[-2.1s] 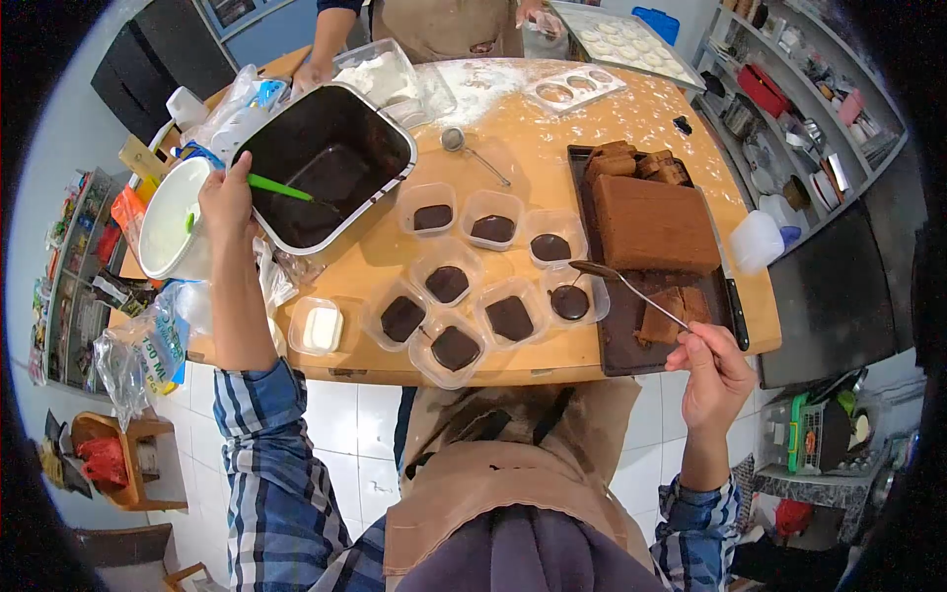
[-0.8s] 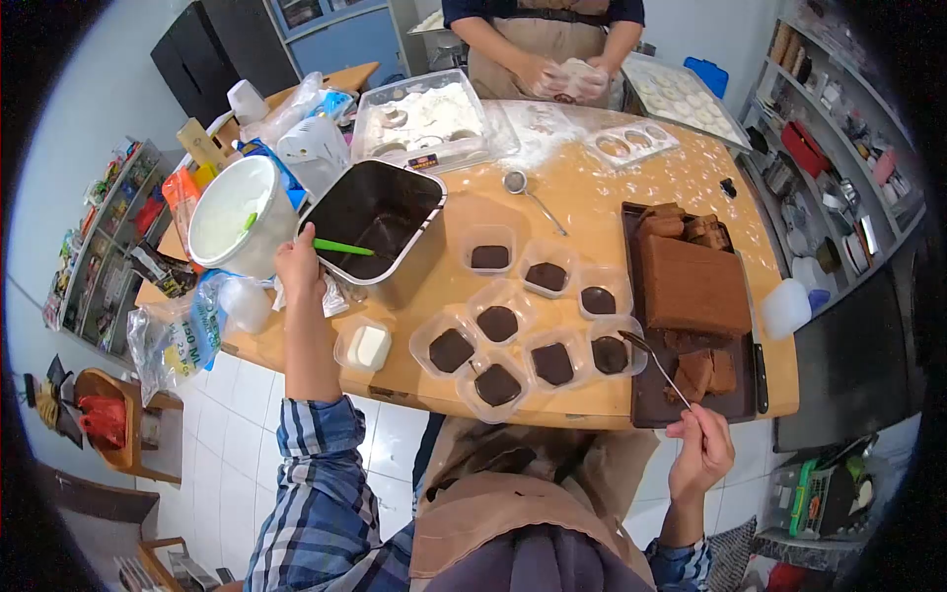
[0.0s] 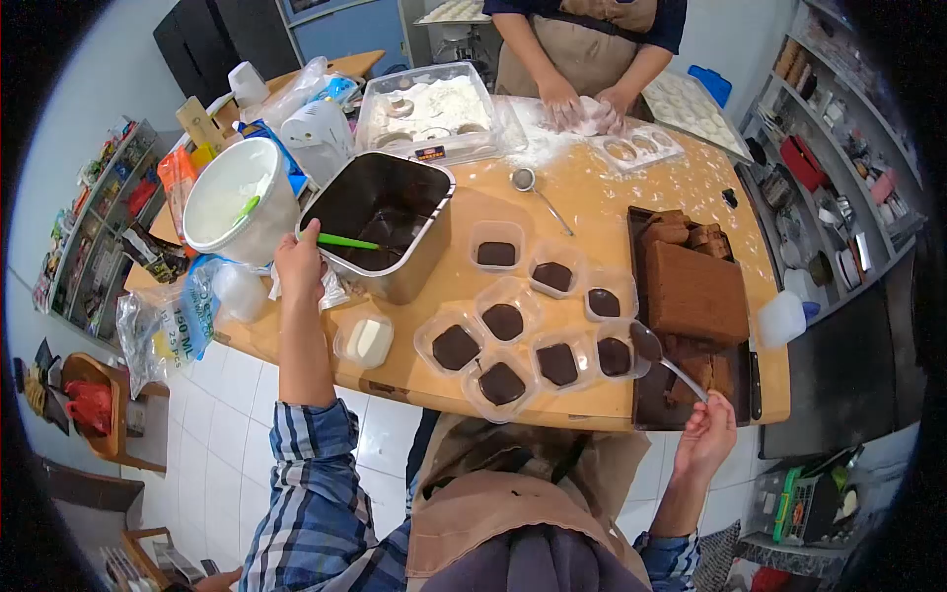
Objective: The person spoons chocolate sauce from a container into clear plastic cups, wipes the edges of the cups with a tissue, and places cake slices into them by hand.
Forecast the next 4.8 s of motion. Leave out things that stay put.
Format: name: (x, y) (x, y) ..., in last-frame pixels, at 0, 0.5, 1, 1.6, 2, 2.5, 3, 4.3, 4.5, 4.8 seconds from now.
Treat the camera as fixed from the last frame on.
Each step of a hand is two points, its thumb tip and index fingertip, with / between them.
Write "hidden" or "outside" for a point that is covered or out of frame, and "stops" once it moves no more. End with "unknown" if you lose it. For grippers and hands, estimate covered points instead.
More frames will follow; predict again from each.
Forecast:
metal spoon: (666, 363) (567, 228) (406, 240) (405, 244) stops
left hand: (314, 218)/(309, 236) (315, 220)/(311, 238) (318, 222)/(310, 249) (318, 224)/(310, 250) (318, 224)/(312, 251) (308, 220)/(311, 245) (278, 251)/(280, 281) (434, 355)/(434, 374) (428, 356)/(429, 375) (361, 349)/(363, 360)
right hand: (719, 397)/(715, 391) (651, 254)/(643, 245) (393, 268)/(404, 267) (396, 267)/(396, 259) (469, 228)/(464, 217) (520, 236)/(517, 220) (566, 249)/(564, 230) (584, 374)/(587, 352) (617, 371)/(619, 350) (647, 373)/(649, 357)

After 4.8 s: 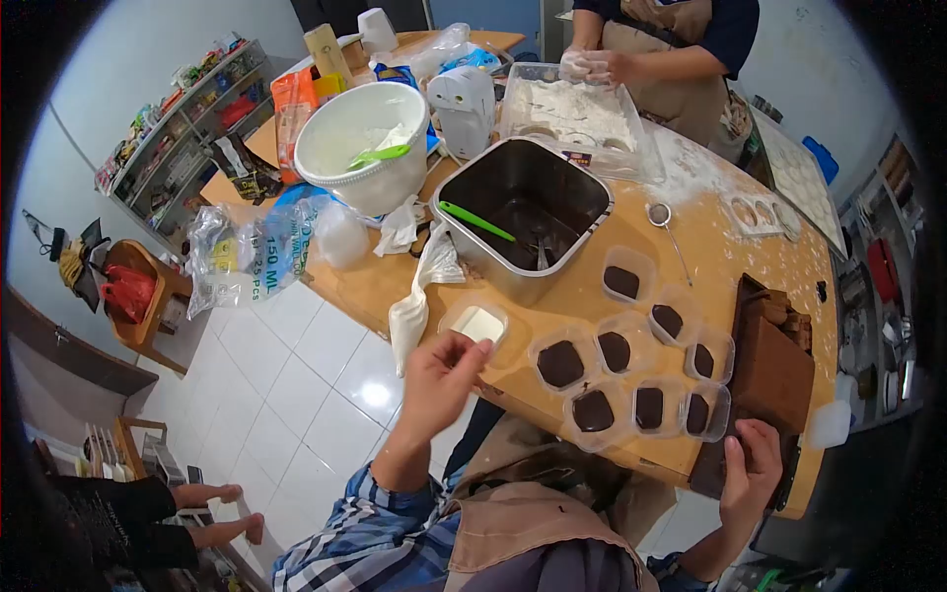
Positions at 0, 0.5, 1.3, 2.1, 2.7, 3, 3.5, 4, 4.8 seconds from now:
white tissue: (400, 226) (400, 221) (572, 466) (641, 477) (656, 446) (615, 403) (565, 400) (664, 435) (584, 441)
left hand: (484, 344)/(480, 356) (397, 237)/(383, 231) (530, 475)/(559, 460) (543, 372)/(538, 392) (522, 357)/(522, 377) (520, 371)/(518, 391) (526, 385)/(523, 405) (518, 369)/(518, 393) (534, 365)/(532, 387)
right hand: (733, 444)/(739, 431) (737, 460)/(742, 445) (563, 489)/(574, 448) (647, 483)/(648, 464) (663, 465)/(677, 431) (625, 426)/(638, 399) (574, 435)/(577, 417) (661, 441)/(669, 415) (584, 447)/(588, 428)

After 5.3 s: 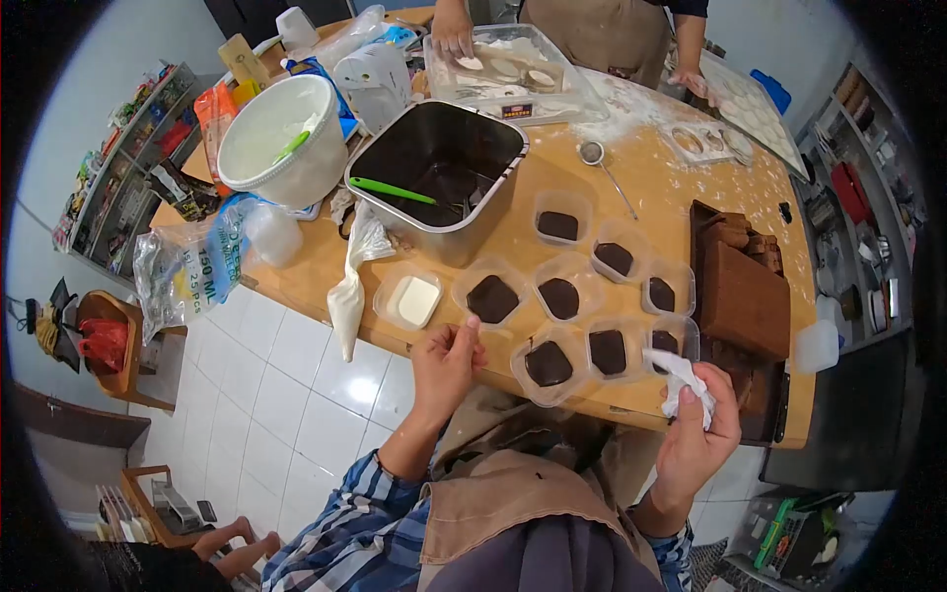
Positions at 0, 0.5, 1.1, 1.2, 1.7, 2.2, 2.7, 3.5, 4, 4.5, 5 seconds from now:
white tissue: (682, 382) (595, 348) (519, 353) (533, 352) (572, 349) (526, 387) (608, 379) (684, 388) (690, 389) (661, 411) (652, 418)
clear plastic cup with chocolate: (549, 366) (539, 368) (516, 411) (517, 411) (514, 407) (502, 437) (494, 408) (519, 361) (524, 360) (498, 361) (476, 356)
left hand: (474, 322)/(476, 342) (515, 366)/(512, 368) (499, 383)/(498, 380) (498, 383)/(498, 379) (490, 378)/(487, 386) (496, 393)/(488, 401) (475, 378)/(475, 388) (495, 350)/(495, 359) (490, 369)/(491, 373) (475, 378)/(478, 384) (472, 377)/(470, 384)
right hand: (685, 392)/(691, 370) (615, 380)/(609, 348) (542, 393)/(528, 368) (556, 390)/(547, 369) (581, 365)/(567, 342) (554, 396)/(527, 381) (610, 394)/(603, 361) (687, 388)/(693, 377) (694, 389)/(701, 380) (660, 404)/(665, 390) (650, 407)/(653, 396)

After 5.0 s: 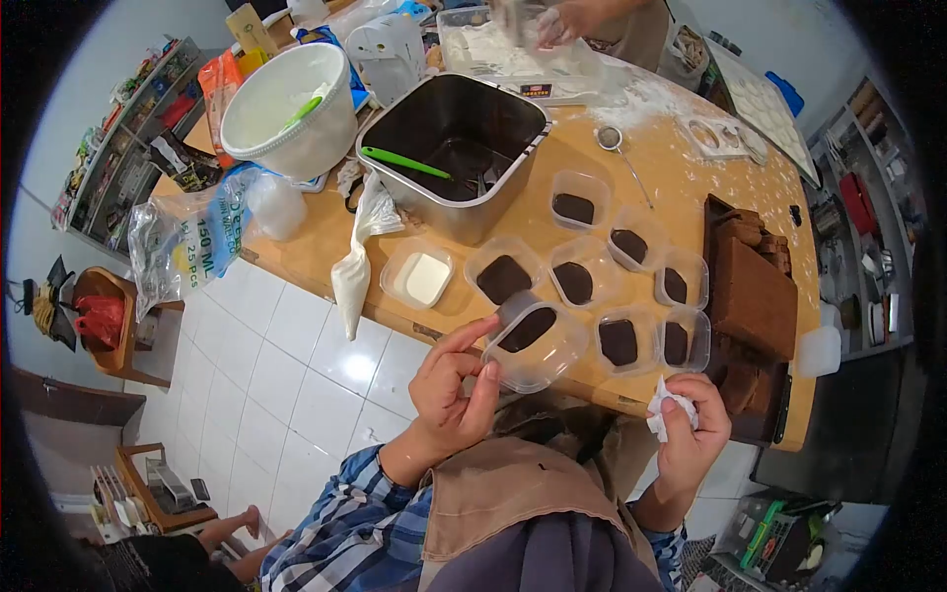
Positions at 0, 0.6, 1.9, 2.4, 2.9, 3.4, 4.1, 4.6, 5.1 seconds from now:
white tissue: (667, 411) (672, 381) (569, 372) (555, 370) (558, 366) (547, 361) (582, 361) (565, 371) (742, 383)
clear plastic cup with chocolate: (534, 343) (545, 378) (546, 418) (542, 414) (541, 411) (541, 412) (543, 409) (539, 406) (541, 361)
left hand: (488, 362)/(485, 369) (508, 351)/(502, 368) (524, 378)/(522, 388) (522, 364)/(522, 376) (527, 363)/(530, 372) (529, 362)/(528, 373) (524, 361)/(526, 372) (519, 363)/(522, 374) (512, 340)/(513, 352)
right hand: (666, 400)/(670, 389) (665, 395)/(683, 344) (570, 385)/(559, 368) (566, 382)/(554, 359) (565, 385)/(557, 373) (554, 388)/(551, 382) (581, 371)/(580, 355) (564, 378)/(561, 365) (732, 378)/(749, 368)

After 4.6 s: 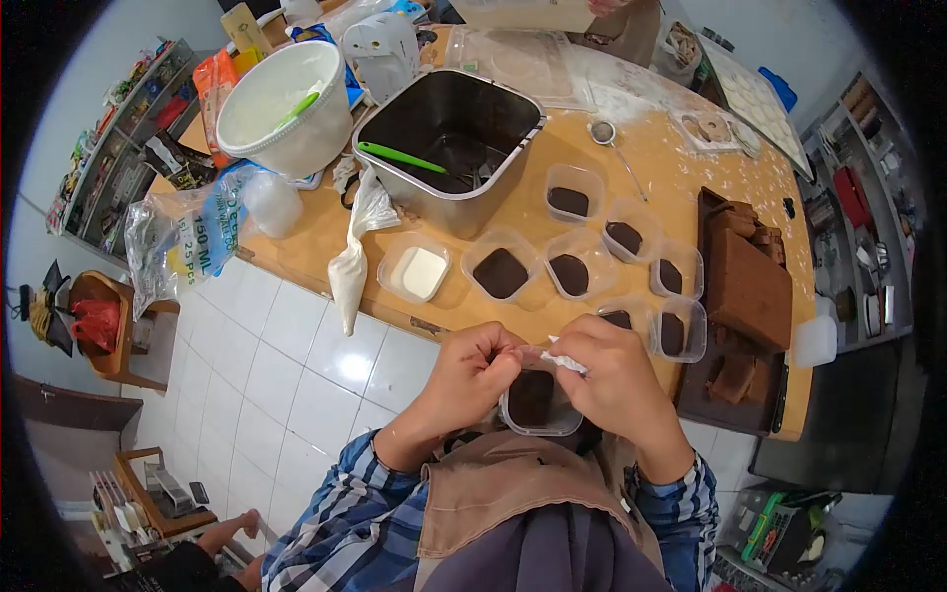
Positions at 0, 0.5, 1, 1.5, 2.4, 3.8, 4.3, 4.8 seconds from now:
white tissue: (564, 360) (738, 370) (772, 390) (757, 373) (425, 255) (319, 205) stops
clear plastic cup with chocolate: (539, 397) (539, 352) (544, 340) stops
left hand: (518, 353)/(520, 364) (510, 331)/(511, 343) (511, 345)/(509, 348) (483, 333)/(466, 335) (423, 315)/(374, 279) (430, 295)/(399, 264) (441, 288)/(412, 254) (455, 340)/(426, 305)
right hand: (563, 367)/(559, 354) (729, 363)/(747, 352) (779, 386)/(790, 380) (765, 367)/(777, 353) (430, 250)/(419, 231) (782, 429)/(791, 423) (734, 395)/(747, 400) (730, 386)/(751, 385)

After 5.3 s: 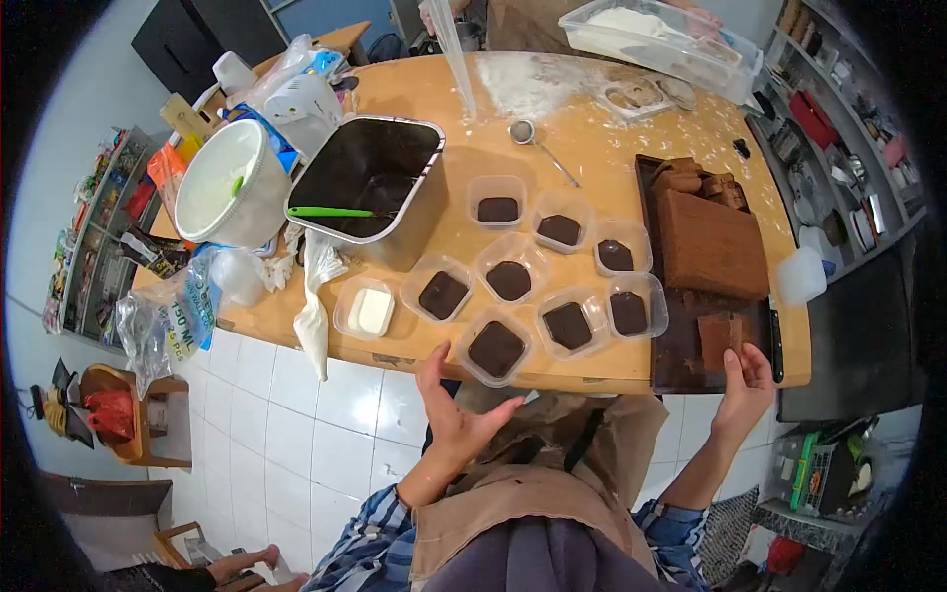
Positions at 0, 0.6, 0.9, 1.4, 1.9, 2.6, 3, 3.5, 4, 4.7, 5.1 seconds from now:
clear plastic cup with chocolate: (494, 349) (485, 374) (519, 373) (512, 372) (501, 368) (493, 358) stops
chocolate cake slice: (718, 340) (719, 340) (701, 343) (545, 374) (637, 365) (677, 352) stops
left hand: (515, 397)/(442, 350) (512, 406)/(430, 353) (537, 407)/(471, 344) (543, 402)/(478, 351) (522, 391)/(458, 347) (516, 382)/(455, 336) stops
right hand: (730, 355)/(743, 347) (730, 353)/(743, 344) (712, 361)/(723, 339) (556, 388)/(572, 359) (649, 380)/(669, 357) (735, 363)/(749, 357) (740, 365)/(761, 337) (711, 346)/(731, 337) (746, 300)/(758, 293) (660, 168)/(681, 163) (667, 160)/(687, 156)

